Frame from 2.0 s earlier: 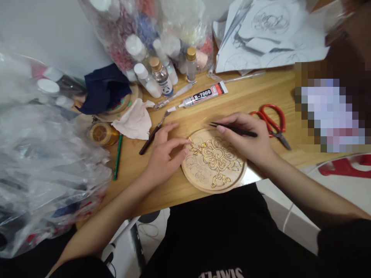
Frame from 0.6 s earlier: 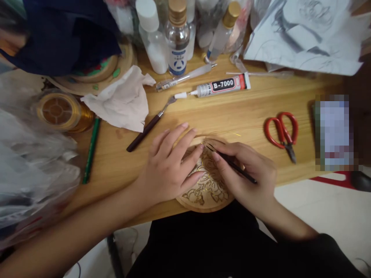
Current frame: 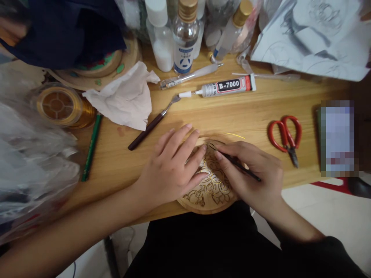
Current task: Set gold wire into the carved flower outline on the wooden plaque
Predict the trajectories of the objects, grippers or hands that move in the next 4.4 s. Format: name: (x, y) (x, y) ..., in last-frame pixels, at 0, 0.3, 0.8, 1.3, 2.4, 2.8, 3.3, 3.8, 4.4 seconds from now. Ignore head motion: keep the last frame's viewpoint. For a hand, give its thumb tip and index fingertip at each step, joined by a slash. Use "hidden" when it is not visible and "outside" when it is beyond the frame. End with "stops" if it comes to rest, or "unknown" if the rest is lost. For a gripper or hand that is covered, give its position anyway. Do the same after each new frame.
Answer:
black tweezers: (234, 162) (234, 163) (236, 158) (239, 150) (248, 143) (249, 146) (243, 152) (240, 150) (237, 140)
strand of gold wire: (225, 134) (224, 134) (218, 129) (207, 131) (214, 126) (215, 126) (217, 124) (214, 127) (204, 129)
left hand: (205, 171)/(202, 149) (206, 170)/(201, 149) (205, 169)/(202, 148) (204, 168)/(203, 149) (197, 162)/(202, 145) (204, 174)/(206, 148) (209, 179)/(207, 148) (209, 180)/(206, 148) (208, 176)/(204, 148)
right hand: (218, 158)/(212, 149) (219, 159)/(213, 151) (221, 158)/(212, 150) (225, 155)/(214, 150) (227, 147)/(225, 141) (227, 148)/(227, 144) (223, 153)/(219, 149) (221, 154)/(216, 149) (226, 150)/(217, 149)

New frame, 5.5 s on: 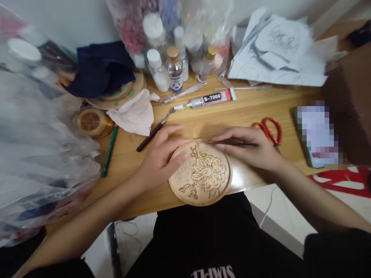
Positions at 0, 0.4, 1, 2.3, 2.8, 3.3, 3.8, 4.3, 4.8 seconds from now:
round wooden plaque with flower design: (199, 172) (193, 184) (187, 174) (186, 171) (186, 170) (187, 172) stops
black tweezers: (230, 143) (239, 178) (234, 188) (233, 179) (233, 178) (237, 176) (237, 180) (245, 179) (246, 180)
left hand: (186, 153)/(192, 141) (185, 158)/(190, 146) (208, 190)/(210, 165) (207, 183)/(209, 162) (206, 183)/(209, 162) (207, 184)/(211, 163) (206, 183)/(210, 163) (208, 186)/(211, 164) (208, 182)/(212, 164)
right hand: (216, 149)/(213, 143) (224, 177)/(223, 169) (222, 182)/(222, 177) (221, 175)/(217, 168) (223, 176)/(216, 169) (224, 176)/(221, 168) (224, 176)/(220, 168) (230, 175)/(231, 168) (230, 176)/(231, 169)

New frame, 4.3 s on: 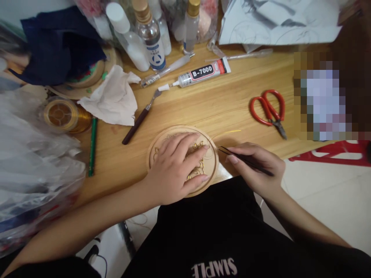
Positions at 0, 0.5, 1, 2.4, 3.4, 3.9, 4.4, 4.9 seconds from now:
black tweezers: (246, 161) (247, 162) (245, 164) (244, 166) (241, 165) (239, 165) (237, 164) (232, 161)
strand of gold wire: (226, 133) (226, 133) (228, 133) (228, 133) (221, 130) (217, 130) stops
left hand: (205, 173)/(207, 150) (205, 169)/(208, 149) (206, 172)/(208, 149) (214, 183)/(209, 151) (207, 178)/(209, 147) (207, 174)/(207, 147) (204, 170)/(205, 145) (202, 165)/(197, 139)
right hand: (229, 159)/(229, 151) (229, 160)/(229, 151) (225, 161)/(226, 153) (226, 162)/(226, 153) (224, 163)/(223, 153) (223, 164)/(221, 153) (222, 163)/(220, 152) (219, 160)/(214, 149)

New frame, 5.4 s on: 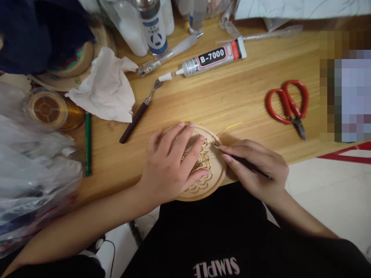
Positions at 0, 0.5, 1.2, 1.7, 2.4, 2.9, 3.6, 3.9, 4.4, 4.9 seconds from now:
black tweezers: (242, 161) (241, 161) (237, 165) (236, 166) (231, 169) (227, 169) (221, 169) (221, 170) (229, 177) (256, 179)
left hand: (206, 167)/(202, 139) (205, 166)/(202, 140) (204, 166)/(202, 140) (203, 165)/(203, 140) (204, 164)/(201, 139) (201, 164)/(199, 140) (196, 163)/(198, 140) (196, 163)/(199, 141) (197, 162)/(201, 139) (211, 174)/(208, 145)
right hand: (225, 159)/(219, 150) (223, 159)/(217, 150) (221, 160)/(217, 152) (220, 162)/(217, 153) (217, 161)/(216, 153) (215, 160)/(214, 155) (212, 157)/(212, 155) (211, 158)/(211, 155) (217, 163)/(220, 159) (238, 168)/(245, 162)

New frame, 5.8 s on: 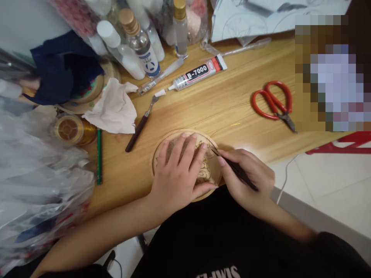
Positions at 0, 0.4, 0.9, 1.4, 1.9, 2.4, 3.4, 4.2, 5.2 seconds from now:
black tweezers: (235, 168) (231, 164) (232, 163) (233, 159) (244, 159) (250, 164) (249, 170) (234, 192) (228, 188)
strand of gold wire: (226, 128) (221, 129) (212, 133) (208, 126) (212, 125) (217, 123) hidden hidden hidden
left hand: (215, 180)/(206, 145) (216, 182)/(204, 145) (216, 182)/(205, 143) (216, 182)/(204, 144) (213, 180)/(206, 146) (210, 177)/(205, 145) (203, 160)/(202, 144) (201, 156)/(203, 150) (194, 163)/(202, 151)
right hand: (220, 162)/(218, 154) (218, 158)/(214, 150) (219, 159)/(211, 153) (220, 157)/(213, 152) (226, 157)/(221, 149) (232, 160)/(227, 153) (229, 170)/(226, 163) (217, 192)/(212, 188) (214, 188)/(208, 181)

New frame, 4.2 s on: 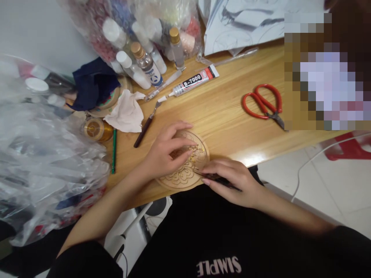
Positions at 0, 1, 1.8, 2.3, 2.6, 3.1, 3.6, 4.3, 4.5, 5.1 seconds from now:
round wooden plaque with flower design: (181, 161) (179, 156) (178, 156) (178, 155) (178, 155) (178, 156) (177, 155) stops
black tweezers: (219, 181) (215, 177) (228, 167) (224, 167) (221, 161) (217, 160) (215, 158) (230, 155) (231, 159) (234, 155)
left hand: (192, 150)/(196, 146) (187, 155)/(193, 146) (209, 179)/(196, 146) (206, 177)/(199, 146) (205, 177)/(199, 146) (204, 176)/(198, 147) (203, 175)/(198, 146) (208, 179)/(198, 147) (203, 170)/(198, 147) (208, 168)/(197, 143)
right hand: (205, 181)/(200, 176) (204, 178)/(197, 171) (214, 164)/(216, 151) (212, 161)/(212, 148) (210, 158)/(205, 143) (208, 157)/(198, 146) (208, 155)/(195, 159) (216, 154)/(214, 150) (219, 157)/(216, 149) (221, 156)/(220, 145)

